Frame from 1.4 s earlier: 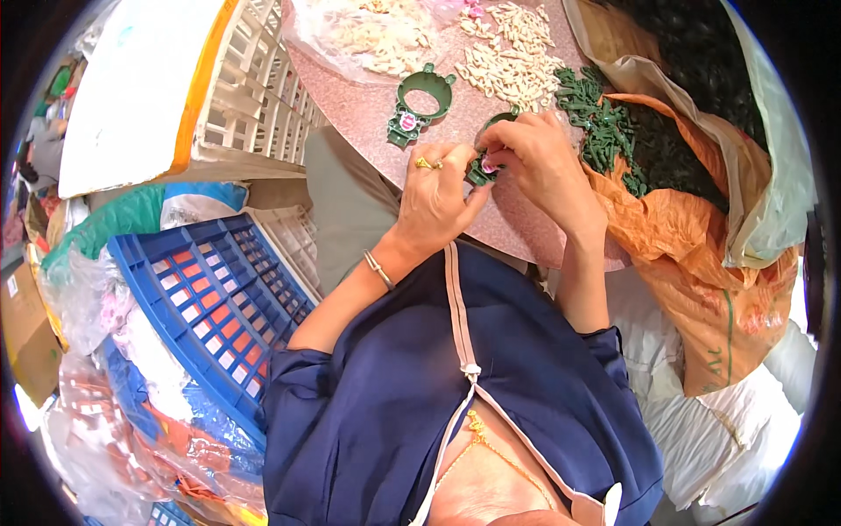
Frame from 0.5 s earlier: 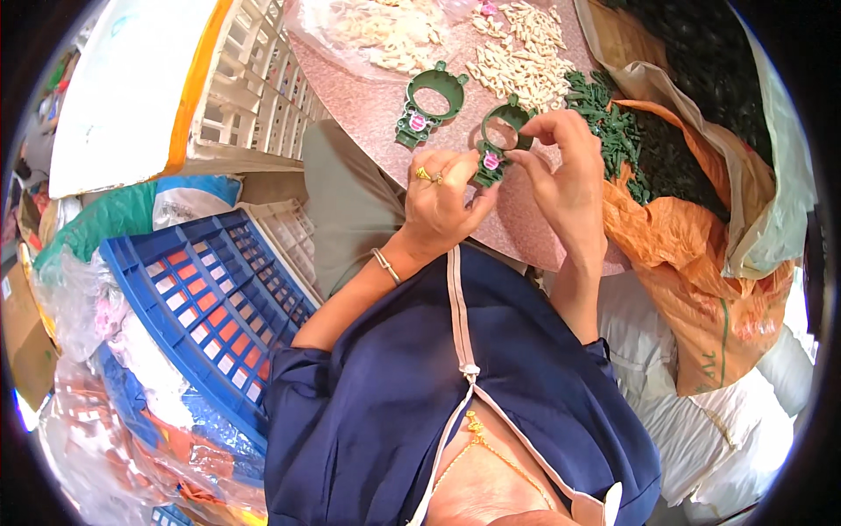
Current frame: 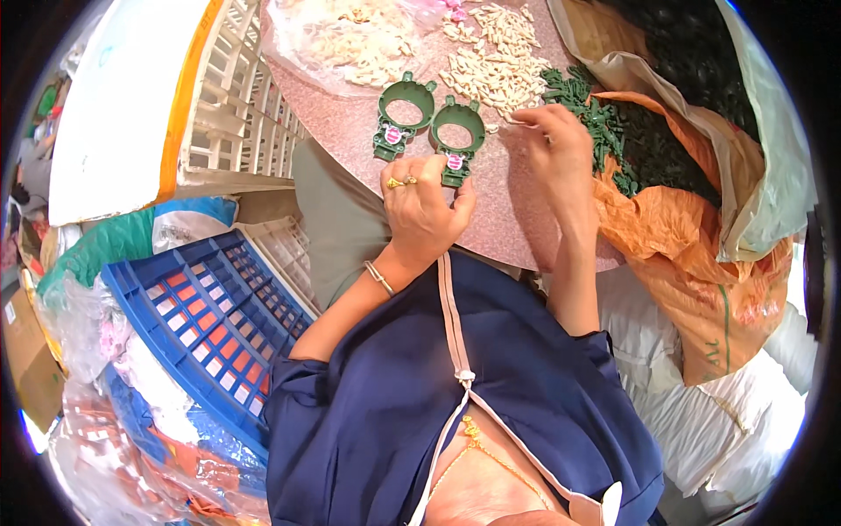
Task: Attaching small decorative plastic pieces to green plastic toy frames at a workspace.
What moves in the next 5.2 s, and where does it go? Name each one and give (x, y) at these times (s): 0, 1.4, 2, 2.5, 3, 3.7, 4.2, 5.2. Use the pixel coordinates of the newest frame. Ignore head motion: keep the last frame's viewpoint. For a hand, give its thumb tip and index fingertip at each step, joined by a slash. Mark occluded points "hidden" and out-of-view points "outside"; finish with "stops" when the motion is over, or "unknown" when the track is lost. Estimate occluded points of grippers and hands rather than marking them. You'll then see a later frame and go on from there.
green ring-shaped toy frame: (456, 139) (475, 140) (474, 145) (474, 147) (480, 154) (476, 154) (484, 158) (488, 149)
left hand: (464, 179)/(445, 156) (468, 183)/(461, 174) (470, 186)/(456, 178) (466, 188)/(457, 179) (476, 193)/(467, 180) (470, 192)/(462, 167) (476, 188)/(473, 165) (477, 188)/(465, 162)
right hand: (527, 127)/(521, 115) (489, 171)/(492, 157) (486, 171)/(496, 166) (487, 175)/(493, 173) (496, 161)/(501, 156) outside (414, 54)/(418, 49) (483, 168)/(493, 152)

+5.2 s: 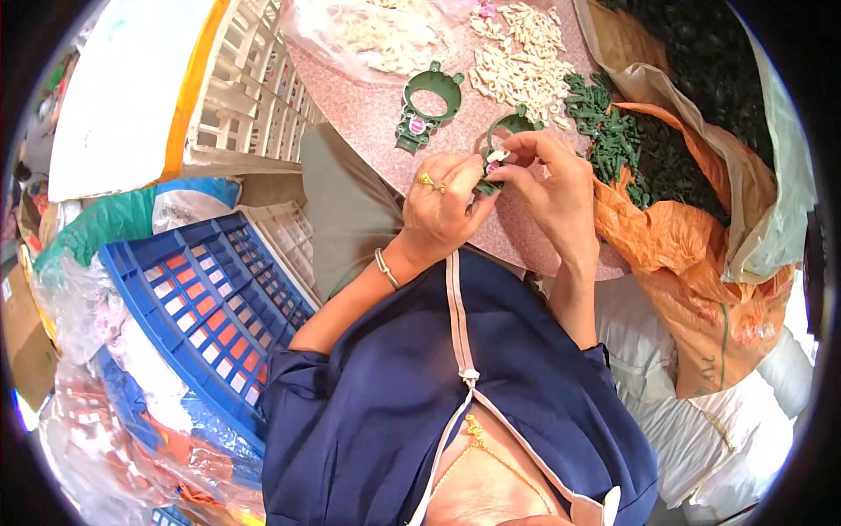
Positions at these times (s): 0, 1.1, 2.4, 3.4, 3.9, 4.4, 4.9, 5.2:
green ring-shaped toy frame: (505, 149) (506, 153) (504, 151) (508, 152) (462, 198) (454, 203) (480, 183) (493, 175)
left hand: (489, 187)/(482, 160) (492, 188)/(481, 160) (489, 191)/(466, 158) (486, 186)/(505, 165) (440, 213)/(448, 195) (428, 214)/(417, 211) (472, 214)/(462, 195) (481, 205)/(472, 188)
right hand: (498, 168)/(510, 152) (511, 163)/(512, 154) (529, 151)/(519, 121) (528, 143)/(534, 124) (467, 183)/(477, 148) (462, 179)/(463, 165) (503, 161)/(507, 145) (554, 158)/(558, 139)

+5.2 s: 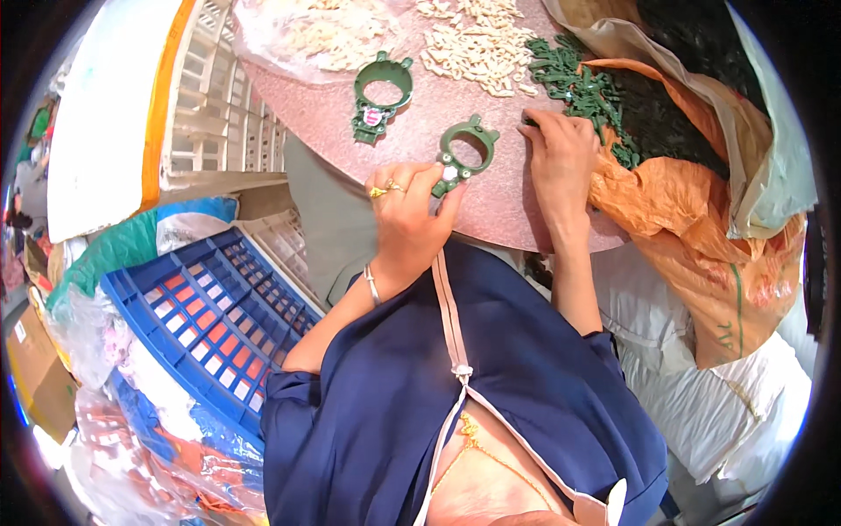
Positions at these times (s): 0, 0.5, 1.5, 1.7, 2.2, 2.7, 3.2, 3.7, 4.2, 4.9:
green ring-shaped toy frame: (463, 155) (464, 155) (457, 155) (463, 156) (462, 154) (457, 150) (461, 158) (463, 152) outside outside
small curved green plastic piece: (530, 120) (500, 185) (475, 158) (477, 164) (477, 163) (478, 161) (480, 159) (481, 156) hidden hidden
small curved green plastic piece: (565, 162) (565, 162) hidden hidden (519, 150) (462, 155) (446, 153) (449, 142) hidden hidden
left hand: (456, 188)/(442, 172) (460, 190)/(447, 171) (456, 193)/(441, 175) (460, 190)/(443, 172) (460, 190)/(446, 174) (466, 192)/(449, 171) (466, 194)/(454, 176) (461, 184)/(446, 162) (212, 35)/(245, 21) outside/(134, 16)
right hand: (527, 129)/(528, 109) (517, 171)/(507, 158) (480, 163)/(482, 146) (542, 160)/(553, 148) (522, 145)/(516, 132) (469, 163)/(466, 142) (460, 159)/(457, 142) (496, 93)/(491, 68) (544, 64)/(538, 69) (505, 79)/(508, 84)

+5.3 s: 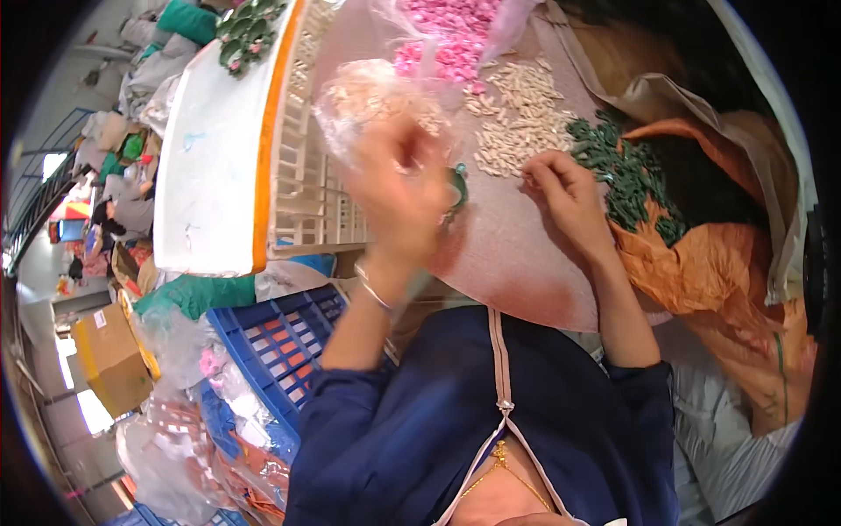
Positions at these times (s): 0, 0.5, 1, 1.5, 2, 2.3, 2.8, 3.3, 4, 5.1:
green ring-shaped toy frame: (455, 192) (439, 201) (474, 198) (476, 203) (477, 203) (482, 206) (484, 208) (488, 215) (486, 217) (484, 223)
small cream plastic peg: hidden hidden hidden hidden (517, 188) (482, 209) (480, 209) (481, 213) (482, 214) hidden
left hand: (415, 124)/(398, 117) (458, 227)/(424, 199) (485, 230)/(444, 192) (489, 233)/(446, 197) (491, 232)/(450, 197) (494, 235)/(457, 200) (490, 233)/(463, 204) (492, 241)/(466, 211) (492, 241)/(459, 222) (492, 247)/(470, 240)
right hand: (530, 166)/(524, 166) (553, 157)/(561, 133) (517, 195)/(525, 177) (542, 208)/(536, 184) (522, 192)/(514, 182) (503, 213)/(496, 205) (505, 220)/(489, 209) (505, 228)/(490, 215) (501, 226)/(489, 217) (496, 230)/(487, 224)

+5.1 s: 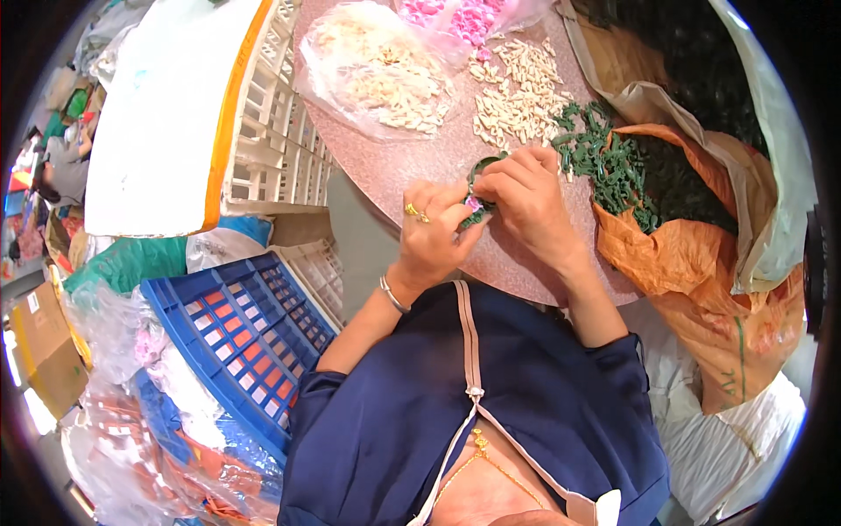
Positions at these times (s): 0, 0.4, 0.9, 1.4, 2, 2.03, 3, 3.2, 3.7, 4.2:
green ring-shaped toy frame: (482, 188) (477, 179) (473, 177) (479, 176) (477, 178) (477, 179) (473, 174) (465, 168) stops
left hand: (479, 215)/(467, 203) (476, 202)/(454, 172) (476, 202)/(441, 176) (477, 204)/(449, 179) (476, 203)/(449, 179) (477, 204)/(451, 179) (473, 196)/(451, 168) (468, 193)/(444, 167) (462, 193)/(431, 171) (458, 196)/(436, 172)
right hand: (490, 197)/(484, 190) (492, 171)/(479, 158) (479, 179)/(476, 170) (497, 173)/(494, 166) (486, 182)/(482, 174) (486, 182)/(481, 175) (459, 112)/(449, 109) (469, 104)/(455, 96) (477, 173)/(474, 159) (471, 186)/(476, 171)

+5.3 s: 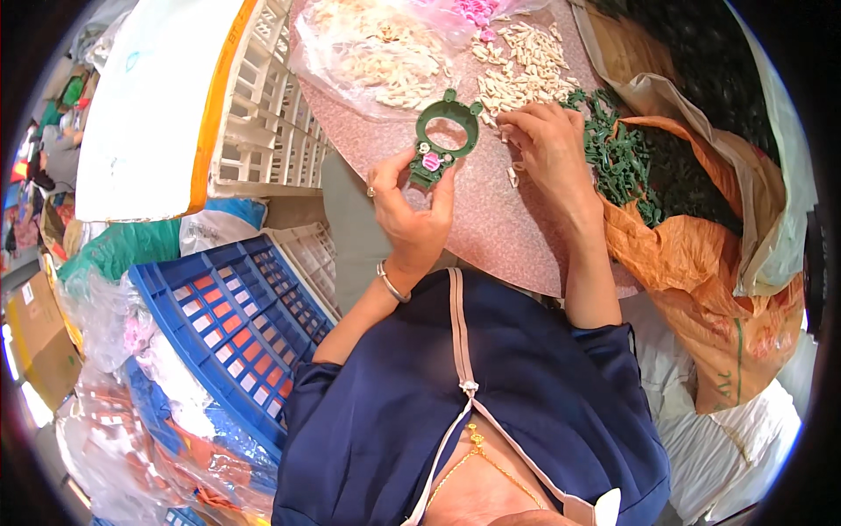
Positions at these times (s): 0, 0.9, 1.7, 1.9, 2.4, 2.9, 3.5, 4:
green ring-shaped toy frame: (442, 138) (453, 141) (459, 144) (463, 144) (467, 150) (467, 147) (417, 216) (427, 197)
left hand: (449, 170)/(407, 153) (454, 168)/(423, 148) (464, 178)/(428, 156) (466, 179)/(435, 161) (477, 186)/(440, 160) (454, 173)/(454, 153) (380, 213)/(406, 224) (438, 212)/(411, 187)
right hand: (508, 132)/(504, 121) (499, 149)/(496, 139) (479, 165)/(467, 147) (480, 168)/(474, 156) (491, 151)/(482, 131) (525, 118)/(518, 97) (446, 221)/(422, 199) (461, 192)/(439, 170)

